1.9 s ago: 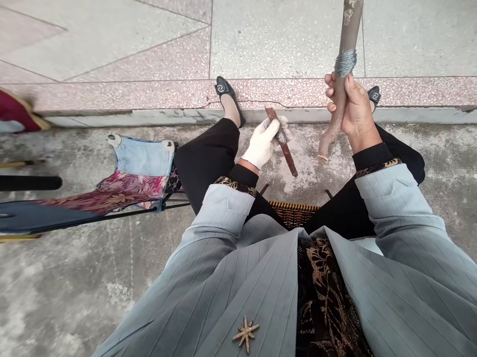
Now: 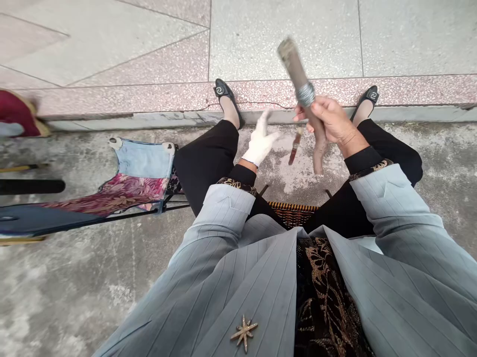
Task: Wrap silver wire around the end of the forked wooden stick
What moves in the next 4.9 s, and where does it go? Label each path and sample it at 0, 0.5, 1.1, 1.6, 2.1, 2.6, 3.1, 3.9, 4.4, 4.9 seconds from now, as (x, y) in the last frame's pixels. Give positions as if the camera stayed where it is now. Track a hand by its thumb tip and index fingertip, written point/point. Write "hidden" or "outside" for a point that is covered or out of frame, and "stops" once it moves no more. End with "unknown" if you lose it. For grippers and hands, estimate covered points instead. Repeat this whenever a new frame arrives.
thick forked wooden stick with silver wire coil: (309, 103) (307, 107) (312, 160) (308, 105) (320, 73) (328, 40) (346, 48) (352, 51) (365, 56) (398, 27)
thin reddish-brown stick wound with wire: (296, 144) (280, 160) (277, 152) (280, 141) (303, 130) (296, 93) (300, 61) (287, 49) (300, 31) (292, 124)
left hand: (282, 134)/(277, 119) (295, 133)/(294, 139) (288, 147)/(287, 149) (294, 136)/(295, 140) (282, 122)/(288, 116) (278, 99)/(285, 93) (272, 85)/(281, 82) (263, 76)/(263, 77) (279, 84)/(273, 75) (270, 123)/(269, 126)
right hand: (308, 97)/(304, 105) (305, 98)/(303, 106) (316, 163)/(316, 160) (302, 113)/(302, 107) (311, 54)/(312, 69) (328, 21)/(321, 44) (349, 31)/(341, 45) (357, 27)/(347, 51) (378, 27)/(362, 53) (404, 17)/(387, 28)

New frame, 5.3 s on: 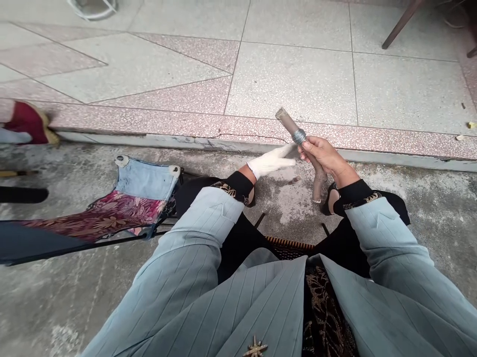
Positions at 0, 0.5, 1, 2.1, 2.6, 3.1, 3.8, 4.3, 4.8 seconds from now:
thick forked wooden stick with silver wire coil: (306, 148) (325, 134) (333, 153) (325, 137) (317, 158) (325, 141) (309, 151) (308, 148) (316, 145)
thin reddish-brown stick wound with wire: (295, 171) (288, 181) hidden (296, 181) (290, 178) (293, 158) (287, 158) (299, 165) (300, 171)
left hand: (297, 164)/(302, 153) (305, 160)/(305, 166) unknown
right hand: (303, 141)/(303, 146) (318, 137)/(322, 140) (332, 164)/(322, 165) (317, 138)/(320, 142) (320, 165)/(310, 162) (331, 137)/(315, 137) (307, 151)/(302, 151) (303, 147)/(302, 148) (313, 139)/(310, 144)

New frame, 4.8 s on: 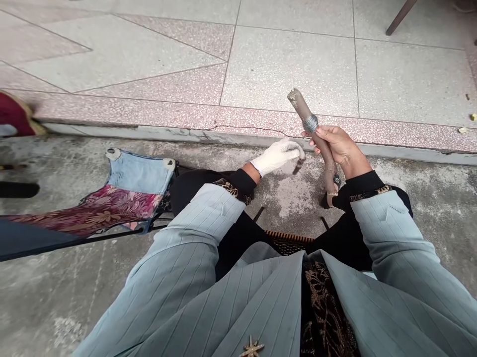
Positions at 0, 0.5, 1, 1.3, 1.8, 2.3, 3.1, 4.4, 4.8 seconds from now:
thick forked wooden stick with silver wire coil: (317, 136) (331, 123) (345, 113) (351, 112) (332, 136) (347, 113) (312, 135) (312, 137) (318, 129)
thin reddish-brown stick wound with wire: (299, 165) (288, 166) (298, 165) (304, 172) (298, 156) (302, 161) (305, 178) (290, 155) (284, 160)
left hand: (301, 153)/(301, 157) (293, 157)/(302, 143) (297, 140)/(297, 143) (290, 134)/(293, 138) (286, 128)/(282, 132) (287, 126)/(287, 131) (298, 141)/(298, 145) (293, 134)/(295, 135) (296, 135)/(295, 129)
right hand: (313, 129)/(310, 135) (333, 113)/(323, 117) (350, 102)/(338, 106) (361, 99)/(345, 102) (337, 134)/(322, 131) (351, 101)/(340, 108) (299, 142)/(304, 133) (297, 145)/(304, 135) (301, 134)/(308, 126)

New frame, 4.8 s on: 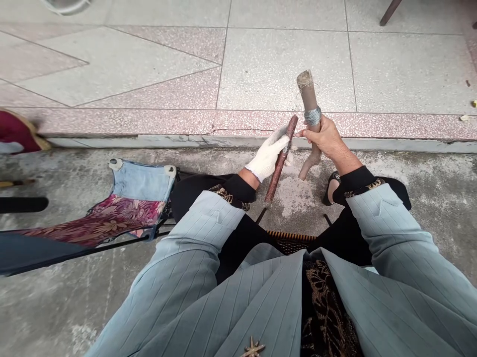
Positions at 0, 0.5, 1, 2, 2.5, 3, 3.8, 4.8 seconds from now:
thick forked wooden stick with silver wire coil: (315, 126) (314, 123) (311, 127) (303, 133) (316, 123) (327, 121) (364, 105) (405, 102)
thin reddish-brown stick wound with wire: (282, 160) (277, 160) (278, 161) (280, 159) (266, 153) (271, 149) (279, 141) (268, 163)
left hand: (292, 134)/(292, 127) (296, 136)/(294, 140) (292, 129)/(291, 140) (294, 134)/(290, 128) (288, 151)/(294, 135) unknown
right hand: (298, 133)/(304, 123) (295, 130)/(305, 123) (296, 132)/(302, 124) (289, 138)/(295, 131) (300, 129)/(307, 122) (310, 127)/(321, 120) (345, 102)/(356, 102) (386, 101)/(398, 97)

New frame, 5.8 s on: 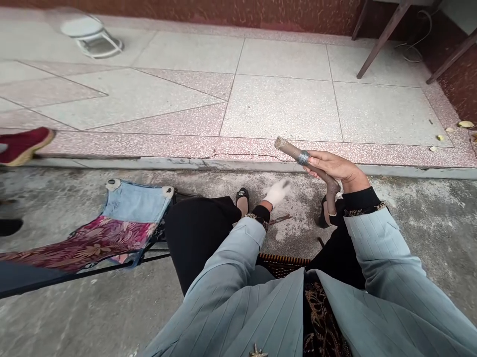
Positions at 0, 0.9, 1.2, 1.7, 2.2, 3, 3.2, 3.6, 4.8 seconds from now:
thick forked wooden stick with silver wire coil: (312, 165) (308, 165) (315, 145) (303, 190) (317, 145) (318, 153) (319, 148) (319, 147) (304, 163)
thin reddish-brown stick wound with wire: (279, 219) (270, 211) (267, 209) (271, 210) (266, 208) (273, 210) (275, 216) (273, 212) (272, 213)
right hand: (307, 160)/(305, 168) (303, 158)/(296, 169) (306, 146)/(308, 148) (312, 193)/(305, 193) (310, 144)/(311, 146) (315, 160)/(311, 159) (315, 153)/(313, 153) (313, 151)/(314, 152) (309, 168)/(307, 167)

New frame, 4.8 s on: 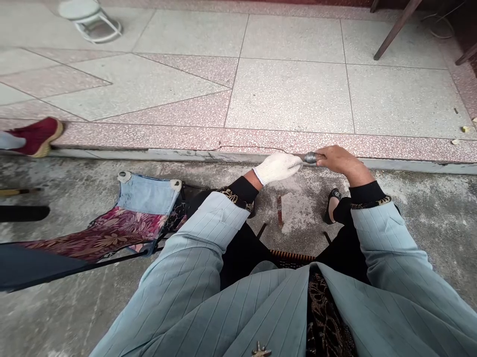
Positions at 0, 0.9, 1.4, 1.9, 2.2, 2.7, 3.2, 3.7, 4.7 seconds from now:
thick forked wooden stick with silver wire coil: (313, 159) (313, 177) (309, 180) (319, 160) (316, 153) (310, 151) (310, 152) (318, 148) (316, 152)
thin reddish-brown stick wound with wire: (279, 211) (282, 209) (284, 210) (280, 207) (287, 202) (291, 202) (283, 203) (289, 203) (291, 203)
left hand: (300, 167)/(299, 169) (302, 172)/(305, 174) (305, 173)/(307, 175) (297, 161)/(298, 161) (296, 153)/(295, 152) (299, 154)/(296, 155) (298, 155)/(295, 152) (300, 150)/(299, 157) (304, 158)/(304, 161)
right hand: (318, 164)/(315, 163) (320, 183)/(320, 184) (312, 187)/(309, 185) (308, 159)/(311, 156) (301, 153)/(305, 149) (299, 155)/(304, 146) (299, 153)/(304, 145) (303, 150)/(309, 144) (303, 159)/(304, 150)

